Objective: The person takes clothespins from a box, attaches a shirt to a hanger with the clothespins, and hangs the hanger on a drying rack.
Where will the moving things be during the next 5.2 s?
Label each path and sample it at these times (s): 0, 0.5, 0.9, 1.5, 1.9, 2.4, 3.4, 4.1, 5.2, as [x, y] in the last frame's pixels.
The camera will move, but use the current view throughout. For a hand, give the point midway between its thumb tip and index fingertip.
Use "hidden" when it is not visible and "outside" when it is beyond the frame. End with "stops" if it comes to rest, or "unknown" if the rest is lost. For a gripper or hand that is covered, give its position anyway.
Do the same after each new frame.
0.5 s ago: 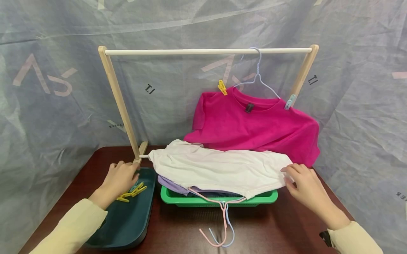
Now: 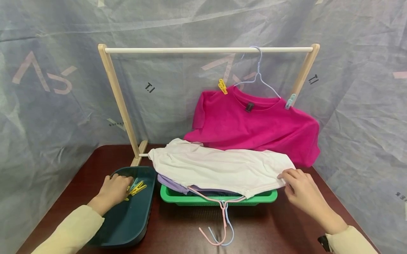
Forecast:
white T-shirt: [224, 169] [224, 169] [224, 169] [224, 167] [224, 164] [223, 160] [220, 156] stops
pink wire hanger: [223, 207] [224, 207] [223, 206] [224, 202] [226, 193] [228, 176] [228, 138] [228, 132] [228, 132]
yellow clothespin: [127, 198] [127, 198] [127, 198] hidden hidden hidden [135, 151] [156, 141] [171, 141]
left hand: [130, 190] [129, 190] [128, 193] [129, 199] [130, 200] [131, 189] [137, 154] [158, 144] [170, 142]
right hand: [285, 182] [285, 185] [286, 183] [287, 180] [287, 176] [287, 169] [287, 155] [285, 152] [285, 152]

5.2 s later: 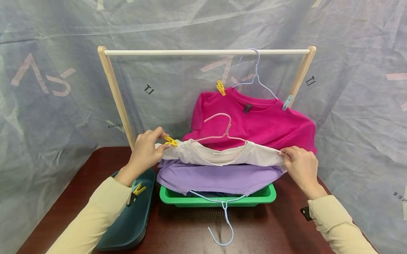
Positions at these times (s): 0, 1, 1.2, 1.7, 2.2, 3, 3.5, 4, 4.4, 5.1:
yellow clothespin: [170, 142] [177, 148] stops
left hand: [169, 143] [174, 148] [174, 147] [167, 146] [148, 154] [140, 180] [142, 189] [143, 189] stops

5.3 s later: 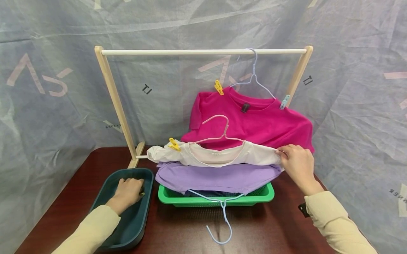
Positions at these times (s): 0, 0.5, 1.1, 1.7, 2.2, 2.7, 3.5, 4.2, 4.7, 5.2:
white T-shirt: [217, 156] [217, 156] [217, 156] [217, 155] [217, 153] [218, 154] [230, 153] [202, 152] [206, 153] [208, 153]
pink wire hanger: [225, 134] [225, 134] [225, 133] [225, 130] stops
yellow clothespin: [142, 193] [137, 189] [134, 172] [142, 157] [155, 157] [177, 161] [220, 156] [245, 147] [256, 142] [257, 142]
left hand: [141, 193] [137, 191] [136, 175] [143, 161] [155, 160] [177, 163] [221, 157] [248, 146] [255, 139] [258, 139]

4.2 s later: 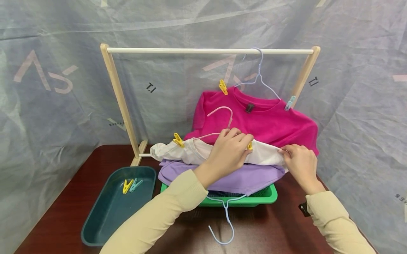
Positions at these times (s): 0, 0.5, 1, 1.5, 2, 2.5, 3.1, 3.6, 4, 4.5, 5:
white T-shirt: [205, 152] [209, 152] [211, 153] [212, 153] [209, 153] [234, 154] [220, 155] [221, 155] [221, 154] [221, 155] hidden
yellow clothespin: [250, 147] [261, 142] [261, 142] [262, 142] [262, 142] [263, 141] [263, 141] [263, 141] [263, 141] [262, 142] hidden
left hand: [252, 146] [259, 139] [262, 139] [264, 142] [256, 142] [231, 152] [187, 145] [167, 148] stops

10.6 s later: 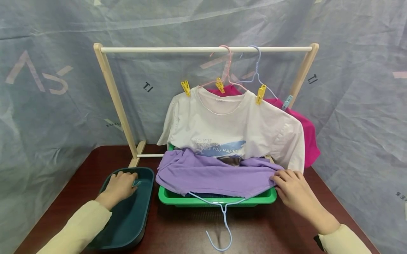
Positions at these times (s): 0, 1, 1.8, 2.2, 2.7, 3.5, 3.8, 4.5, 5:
light blue wire hanger: [224, 210] [224, 209] [224, 201] [224, 189] [225, 173] [223, 154] [223, 151] [222, 147] [224, 150]
light blue clothespin: [136, 185] [137, 187] [138, 188] [140, 187] [138, 183] [133, 163] [137, 156] [158, 153] [168, 156]
left hand: [137, 185] [138, 184] [139, 186] [140, 187] [140, 182] [135, 166] [137, 160] [159, 155] [166, 158]
right hand: [275, 183] [277, 180] [277, 179] [278, 177] [278, 175] [278, 169] [277, 167] stops

